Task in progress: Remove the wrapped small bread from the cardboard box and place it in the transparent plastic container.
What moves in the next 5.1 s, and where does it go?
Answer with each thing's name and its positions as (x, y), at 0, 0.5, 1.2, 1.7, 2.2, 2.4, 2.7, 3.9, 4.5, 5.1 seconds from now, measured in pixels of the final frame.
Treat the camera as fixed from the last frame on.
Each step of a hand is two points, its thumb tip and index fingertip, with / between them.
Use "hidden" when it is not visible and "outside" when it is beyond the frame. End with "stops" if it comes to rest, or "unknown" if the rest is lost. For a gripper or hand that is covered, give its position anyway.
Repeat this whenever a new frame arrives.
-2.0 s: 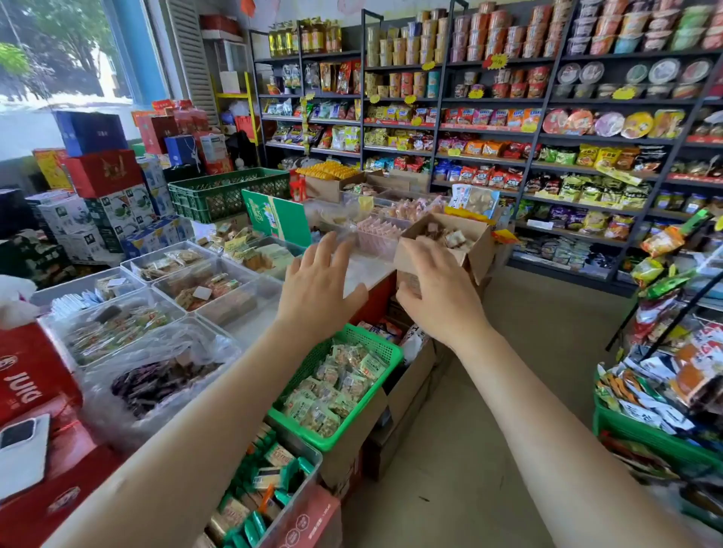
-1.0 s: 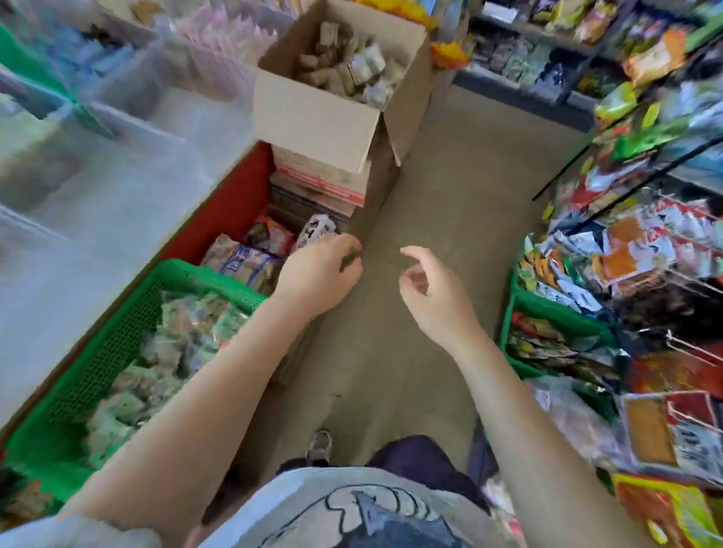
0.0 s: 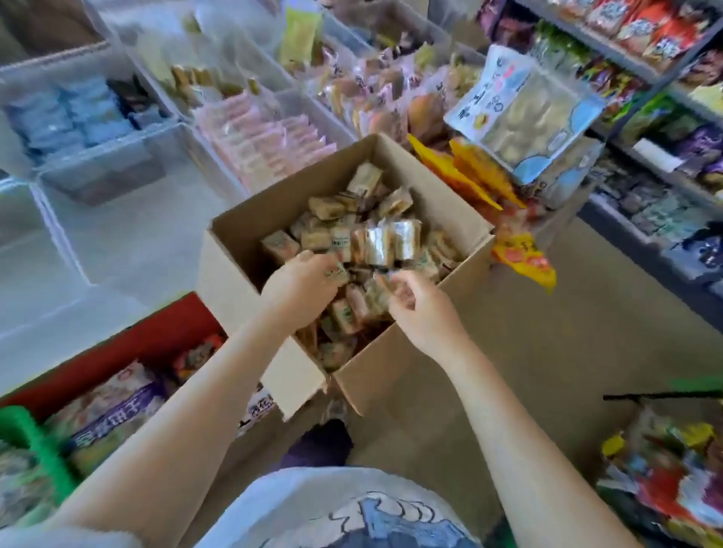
wrapped small bread: hidden hidden (296, 206) (193, 184) (152, 269) (145, 279) (154, 278) stops
wrapped small bread: hidden hidden hidden hidden hidden hidden hidden (267, 207) (141, 239) (126, 261)
left hand: (336, 277)/(335, 261) (319, 251)/(315, 225) (280, 176)/(285, 186) (125, 245)/(97, 241) (108, 274)/(59, 267) (108, 275)/(59, 266) (104, 273)/(57, 269) (219, 197)/(201, 187) (98, 281)/(67, 275) (91, 280)/(53, 274)
right hand: (392, 293)/(390, 272) (370, 243)/(375, 215) (295, 219)/(287, 176) (182, 171)/(186, 180) (151, 264)/(142, 261) (133, 270)/(144, 272) (121, 243)/(124, 252) (265, 193)/(269, 196) (145, 233)/(132, 225) (116, 238)/(114, 227)

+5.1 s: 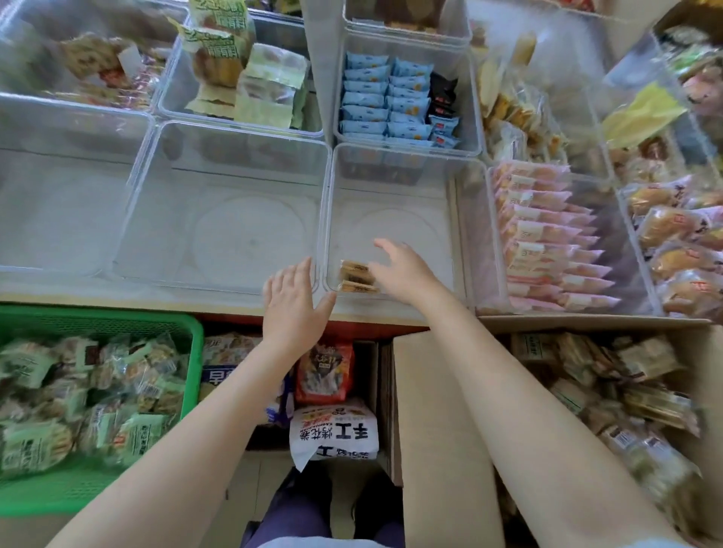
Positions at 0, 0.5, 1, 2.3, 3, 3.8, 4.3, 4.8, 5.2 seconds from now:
wrapped small bread: hidden hidden (555, 385) (401, 241) (355, 269) stops
wrapped small bread: hidden hidden hidden hidden hidden hidden hidden (546, 351) (410, 239)
left hand: (331, 285)/(305, 253) (497, 371)/(500, 313) (545, 353)/(527, 312) (368, 260)/(367, 246) (356, 284)/(335, 243) (465, 316)/(455, 279) (501, 365)/(508, 311) (541, 335)/(522, 292) (362, 278)/(320, 230)
right hand: (376, 262)/(374, 241) (493, 414)/(496, 387) (548, 386)/(552, 369) (411, 247)/(408, 238) (351, 280)/(352, 261) (531, 293)/(517, 286) (561, 410)/(570, 389) (567, 327)/(559, 314) (412, 239)/(427, 232)

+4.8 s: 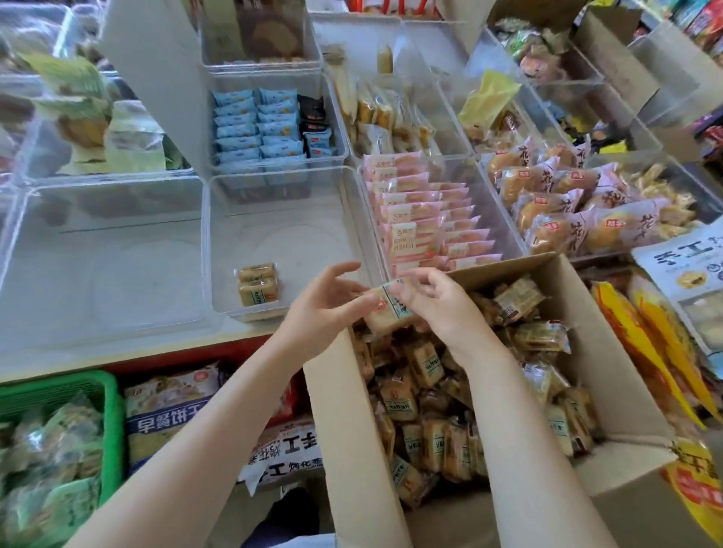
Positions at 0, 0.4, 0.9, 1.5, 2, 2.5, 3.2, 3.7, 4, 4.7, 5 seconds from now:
wrapped small bread: (389, 307) (279, 243) (249, 273) stops
wrapped small bread: hidden hidden hidden hidden (452, 305) (425, 292) (255, 250) (252, 251) (252, 262) (255, 255) (255, 255)
left hand: (374, 294)/(362, 263) (245, 289)/(199, 255) (257, 299)/(196, 250) (253, 297)/(197, 255) (381, 321)/(373, 275) (383, 289)/(381, 284) (231, 263)/(215, 239) (235, 281)/(203, 251) (239, 285)/(203, 249) (392, 301)/(380, 257) (413, 333)/(400, 274)
right hand: (391, 281)/(397, 273) (281, 242)/(292, 233) (253, 269)/(255, 269) (256, 267)/(251, 252) (441, 316)/(464, 295) (418, 303)/(423, 300) (255, 250)/(260, 236) (266, 247)/(256, 242) (261, 267)/(256, 249) (448, 340)/(466, 320) (445, 353)/(456, 330)

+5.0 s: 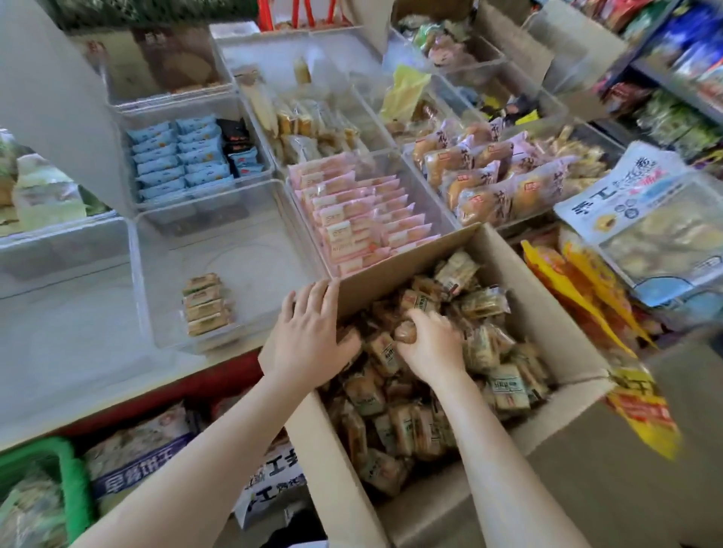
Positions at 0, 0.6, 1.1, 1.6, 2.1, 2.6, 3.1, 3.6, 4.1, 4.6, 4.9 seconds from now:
wrapped small bread: (407, 331) (207, 269) (195, 249) (194, 277) (197, 271) stops
wrapped small bread: hidden hidden hidden hidden hidden (409, 297) (397, 299) (184, 276) (184, 237) (184, 267) (191, 261)
left hand: (358, 327)/(335, 273) (190, 255)/(187, 256) (163, 300)/(131, 292) (161, 305)/(126, 291) (220, 295)/(212, 279) (318, 308)/(317, 285) (317, 306)/(315, 288) (178, 280)/(180, 268) (149, 298)/(113, 277) (149, 304)/(120, 280) (164, 309)/(141, 290)
right hand: (397, 339)/(405, 315) (236, 244)/(236, 264) (201, 256)/(212, 242) (211, 273)/(200, 267) (276, 264)/(268, 257) (397, 318)/(416, 289) (398, 316)/(408, 285) (182, 279)/(194, 246) (200, 240)/(193, 230) (198, 274)/(193, 258) (199, 271)/(193, 262)

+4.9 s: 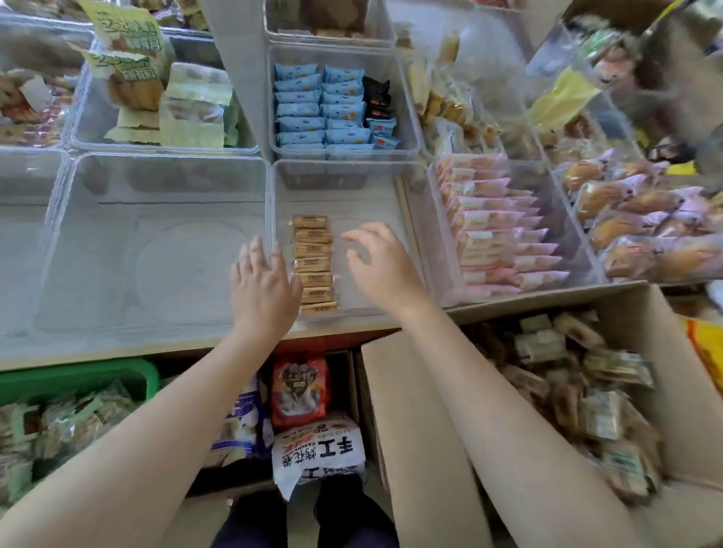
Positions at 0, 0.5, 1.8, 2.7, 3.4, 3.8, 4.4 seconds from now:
wrapped small bread: hidden (462, 366) (354, 204) (310, 216) (309, 208) stops
left hand: (296, 271)/(275, 244) (456, 360)/(462, 307) (305, 257)/(262, 224) (285, 239)/(258, 211) (284, 239)/(258, 211) (293, 244)/(276, 211) (492, 351)/(485, 299)
right hand: (355, 248)/(345, 234) (471, 371)/(476, 346) (356, 219)/(364, 202) (298, 214)/(324, 210) (313, 216)/(310, 199) (327, 223)/(325, 197) (507, 387)/(537, 371)

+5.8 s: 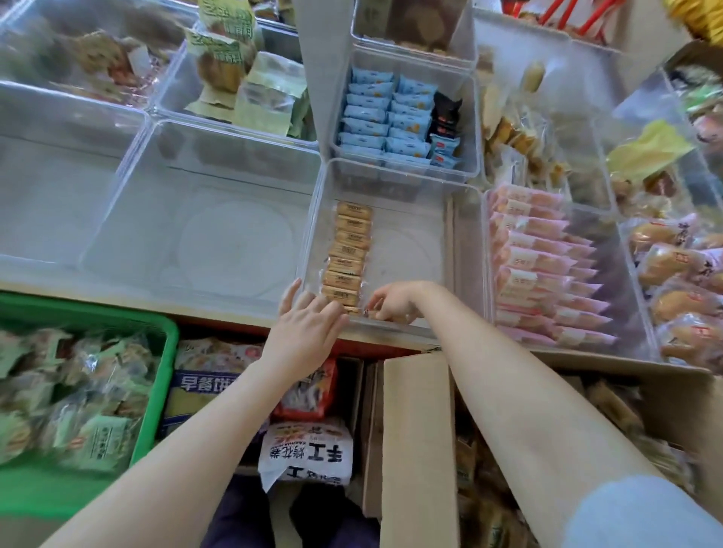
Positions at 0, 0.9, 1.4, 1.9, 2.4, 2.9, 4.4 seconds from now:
wrapped small bread: (378, 313) hidden hidden hidden (396, 318) (396, 318) hidden
wrapped small bread: hidden (571, 415) (560, 411) (429, 296) (387, 304) (405, 307) hidden
left hand: (342, 313)/(329, 324) (495, 379)/(495, 335) (536, 395)/(530, 357) (410, 289)/(402, 268) (383, 310)/(366, 315) (402, 301)/(403, 299) (386, 311)/(388, 289)
right hand: (379, 318)/(369, 312) (526, 422)/(526, 416) (521, 416)/(559, 391) (436, 272)/(428, 272) (373, 301)/(379, 296) (507, 291)/(489, 298) (416, 317)/(405, 311)

